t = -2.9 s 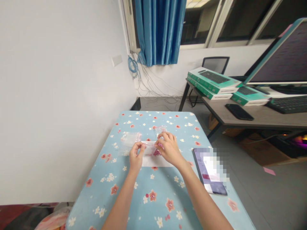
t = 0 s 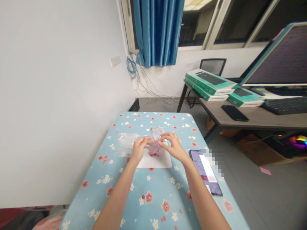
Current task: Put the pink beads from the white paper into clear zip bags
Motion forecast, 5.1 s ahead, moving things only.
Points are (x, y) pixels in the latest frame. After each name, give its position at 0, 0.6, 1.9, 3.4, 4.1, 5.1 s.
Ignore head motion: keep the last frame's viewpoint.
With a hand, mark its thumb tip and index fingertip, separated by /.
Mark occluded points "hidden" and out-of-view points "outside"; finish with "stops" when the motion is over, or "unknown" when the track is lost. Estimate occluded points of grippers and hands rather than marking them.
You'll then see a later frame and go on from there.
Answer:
clear zip bag: (153, 145) (156, 133) (146, 132) stops
clear zip bag: hidden hidden (131, 142) (144, 150) (141, 147) (141, 149)
left hand: (148, 136)/(154, 140) (152, 135)/(150, 132) (135, 149)/(135, 135) (151, 153)/(142, 141) (141, 148)/(141, 139) (136, 143)/(148, 142)
right hand: (159, 142)/(159, 143) (161, 138)/(161, 140) (135, 142)/(136, 141) (159, 156)/(158, 155) (157, 146)/(157, 146) (157, 142)/(155, 141)

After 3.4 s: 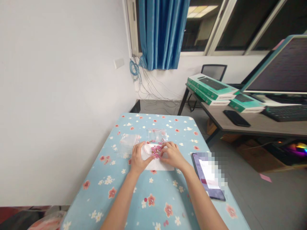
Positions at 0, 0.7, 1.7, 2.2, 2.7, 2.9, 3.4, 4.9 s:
left hand: (153, 155)/(145, 142) (144, 149)/(144, 141) (140, 144)/(151, 144) (139, 143)/(151, 144) (139, 143)/(151, 144) (141, 145)/(151, 144) (141, 146)/(149, 144) (140, 139)/(151, 143)
right hand: (161, 159)/(160, 157) (160, 148)/(160, 148) (160, 144)/(158, 143) (161, 157)/(159, 157) (159, 146)/(159, 148) (157, 141)/(157, 142) (150, 144)/(149, 143) (156, 142)/(156, 143)

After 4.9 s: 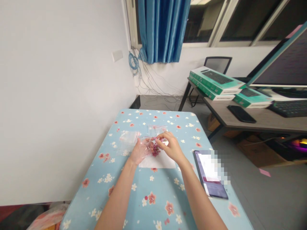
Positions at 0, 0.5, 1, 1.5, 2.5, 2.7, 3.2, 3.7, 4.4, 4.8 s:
left hand: (140, 136)/(152, 141) (143, 139)/(151, 143) (134, 135)/(148, 138) (134, 134)/(147, 137) (136, 135)/(148, 138) (139, 137)/(151, 141) (142, 139)/(153, 142) (134, 134)/(147, 137) (136, 135)/(148, 138) (138, 137)/(150, 140)
right hand: (156, 139)/(157, 141) (152, 141)/(151, 141) (160, 141)/(159, 139) (160, 151)/(161, 150) (160, 145)/(161, 145) (160, 139)/(161, 140) (151, 142)/(151, 142) (162, 154)/(160, 153) (160, 148)/(160, 149) (155, 139)/(154, 140)

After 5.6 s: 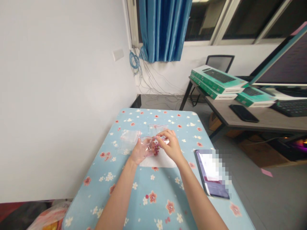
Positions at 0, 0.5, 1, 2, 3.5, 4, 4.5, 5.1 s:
left hand: (140, 137)/(152, 140) (134, 133)/(148, 136) (135, 134)/(148, 136) (135, 134)/(148, 137) (138, 134)/(150, 138) (146, 139)/(155, 143) (143, 138)/(155, 143) (150, 139)/(153, 140)
right hand: (157, 137)/(156, 139) (161, 148)/(160, 148) (159, 148)/(159, 147) (160, 150)/(160, 149) (161, 143)/(161, 145) (153, 142)/(152, 142) (156, 143)/(154, 140) (158, 141)/(158, 142)

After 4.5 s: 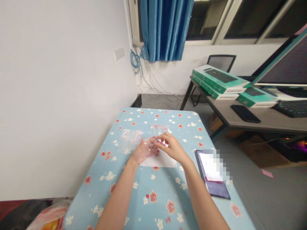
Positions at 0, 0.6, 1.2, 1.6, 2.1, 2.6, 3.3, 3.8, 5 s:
clear zip bag: (148, 149) (153, 148) (153, 150) (152, 154) (154, 151) (154, 152) (153, 155) (154, 155) (160, 157)
left hand: (144, 138)/(156, 143) (151, 138)/(154, 139) (153, 142)/(151, 142) (154, 146)/(152, 146) (149, 141)/(153, 141) (152, 144)/(153, 143) (154, 146)/(151, 147) (156, 147)/(154, 147) (156, 147)/(157, 148)
right hand: (156, 143)/(155, 140) (159, 140)/(159, 142) (156, 142)/(157, 145) (154, 145)/(155, 148) (158, 142)/(158, 144) (157, 143)/(158, 146) (155, 145)/(155, 148) (156, 146)/(158, 150) (165, 148)/(166, 151)

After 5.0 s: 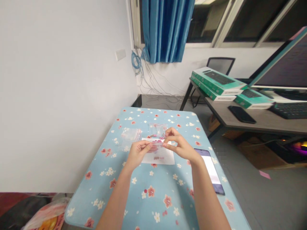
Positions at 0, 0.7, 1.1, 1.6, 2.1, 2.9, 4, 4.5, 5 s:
clear zip bag: (158, 151) (156, 129) stops
clear zip bag: hidden hidden hidden (133, 140) (132, 140) (143, 138) (148, 146) (147, 145) (144, 144)
left hand: (155, 144)/(155, 145) (155, 123)/(154, 123) (152, 124)/(153, 123) (137, 124)/(137, 121) (136, 141)/(137, 128) (150, 145)/(145, 130) (156, 151)/(149, 136) (152, 147)/(146, 137) (151, 145)/(141, 135)
right hand: (163, 145)/(164, 148) (160, 123)/(161, 127) (160, 122)/(160, 123) (156, 125)/(155, 124) (138, 133)/(138, 134) (148, 136)/(148, 138) (154, 147)/(147, 143) (152, 143)/(149, 139) (165, 148)/(164, 147)

